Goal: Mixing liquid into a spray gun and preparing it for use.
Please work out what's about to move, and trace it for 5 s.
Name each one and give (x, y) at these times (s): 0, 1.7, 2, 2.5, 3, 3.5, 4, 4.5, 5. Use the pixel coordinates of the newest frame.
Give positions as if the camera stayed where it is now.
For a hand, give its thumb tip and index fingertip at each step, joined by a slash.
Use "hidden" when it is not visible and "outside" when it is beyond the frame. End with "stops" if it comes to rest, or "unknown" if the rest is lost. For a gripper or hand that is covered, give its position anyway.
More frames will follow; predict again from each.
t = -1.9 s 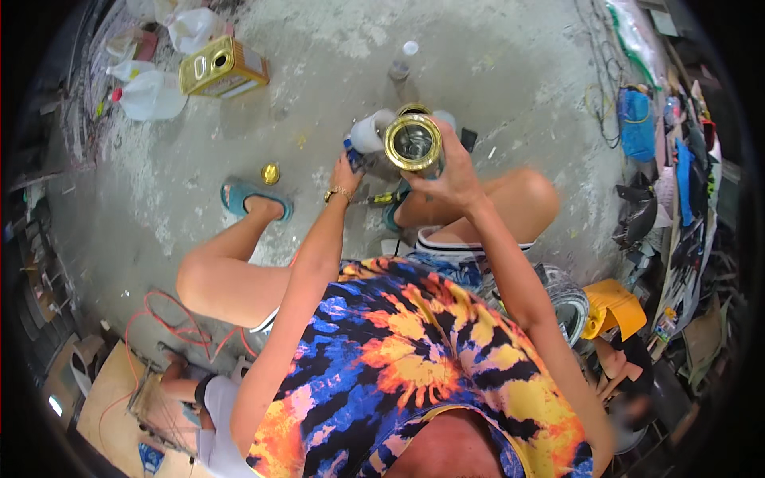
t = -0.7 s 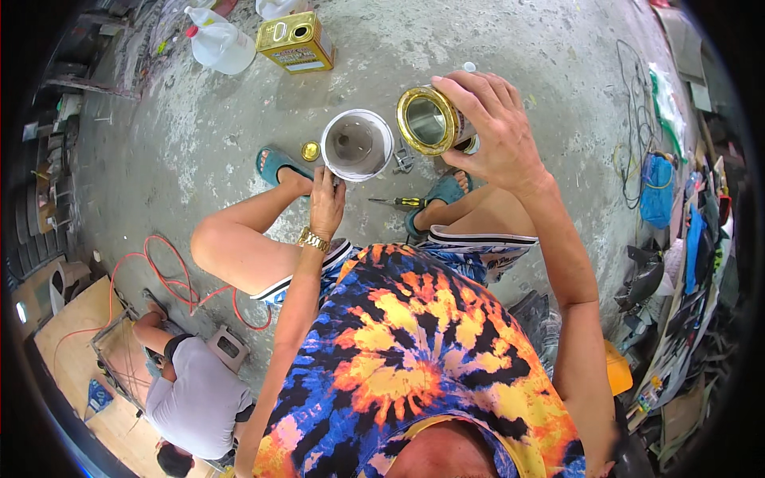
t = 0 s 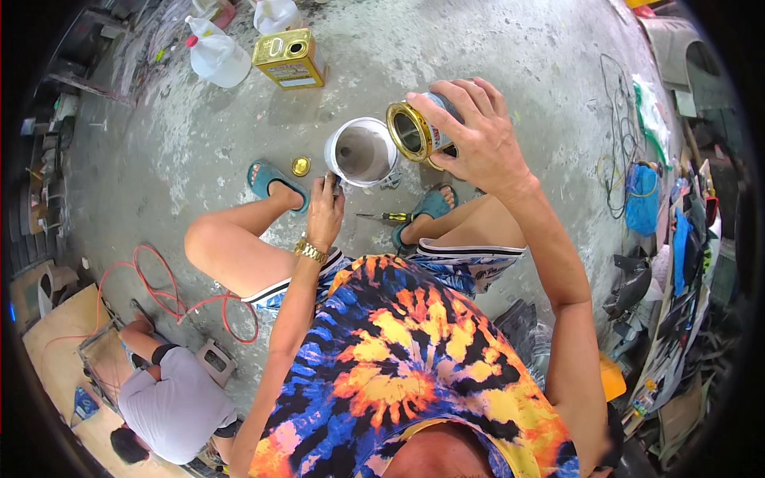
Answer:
spray gun with white cup: (359, 155) (378, 131) (304, 141) (316, 171) (327, 152) (322, 154) (332, 165) (345, 164) (350, 153)
small round gold-topped can: (421, 127) (458, 88) (525, 120) (531, 208) (519, 212) (507, 216) stops
round white plastic lid: (467, 156) (467, 156) (467, 156) (467, 156) (467, 156) (467, 156) (474, 163) (495, 151) (495, 115)
left hand: (340, 193)/(333, 171) (360, 177)/(354, 154) (332, 174)/(321, 155) (344, 193)/(333, 188) (343, 181)/(336, 167) (344, 185)/(332, 168) (352, 192)/(345, 181) (350, 192)/(344, 181) (347, 191)/(338, 173)
right hand: (442, 147)/(415, 99) (455, 118)/(480, 67) (524, 125)/(551, 114) (502, 184)/(522, 184) (491, 214)/(509, 219) (482, 161)/(489, 151) (467, 180)/(473, 147) (487, 164)/(504, 137) (491, 128)/(504, 91)

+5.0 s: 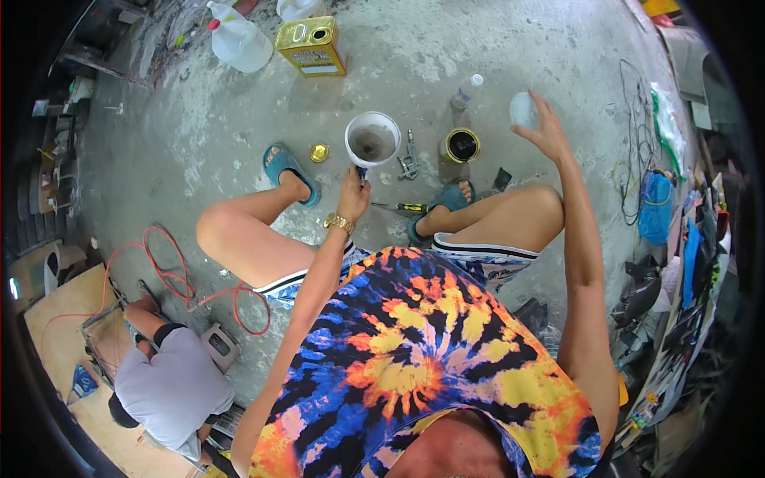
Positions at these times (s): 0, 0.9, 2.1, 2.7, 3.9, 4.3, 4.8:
spray gun with white cup: (371, 143) (354, 145) (335, 141) (317, 141) (249, 125) (271, 88) (303, 89)
round white plastic lid: (524, 112) (449, 127) (584, 99) (556, 99) hidden (387, 206) (387, 206)
small gold cap: (319, 153) (319, 153) hidden hidden hidden (432, 81) (534, 199)
left hand: (366, 183)/(358, 164) (359, 181)/(350, 163) (352, 174)/(343, 162) (343, 166)/(332, 160) (291, 132)/(283, 131) (306, 115)/(298, 109) (330, 125)/(323, 110)
right hand: (518, 126)/(532, 89) (451, 147)/(457, 102) (574, 104)/(604, 85) (576, 92)/(582, 76) (323, 150)/(320, 148) (432, 92)/(422, 72) (530, 202)/(544, 192)

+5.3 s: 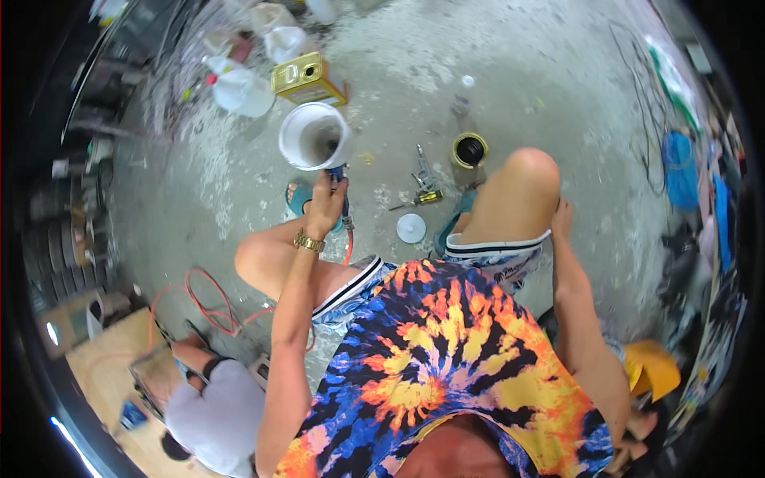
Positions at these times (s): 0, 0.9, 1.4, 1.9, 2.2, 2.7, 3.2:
spray gun with white cup: (320, 146) (377, 124) (461, 113) (420, 164) (377, 145) (353, 159) (346, 159)
round white plastic lid: (411, 228) (411, 228) (416, 224) (384, 224) (310, 157) (317, 147) (316, 149)
left hand: (341, 183)/(331, 172) (393, 157)/(371, 141) (405, 214)/(383, 220) (393, 215)/(368, 228) (315, 148)/(293, 132) (339, 142)/(310, 121) (334, 166)/(311, 114)
right hand: (547, 206)/(560, 194) (378, 177)/(384, 149) (434, 173)/(440, 175) (418, 201)/(413, 183) (419, 193)/(416, 156) (413, 199)/(402, 164) (405, 199)/(393, 162)

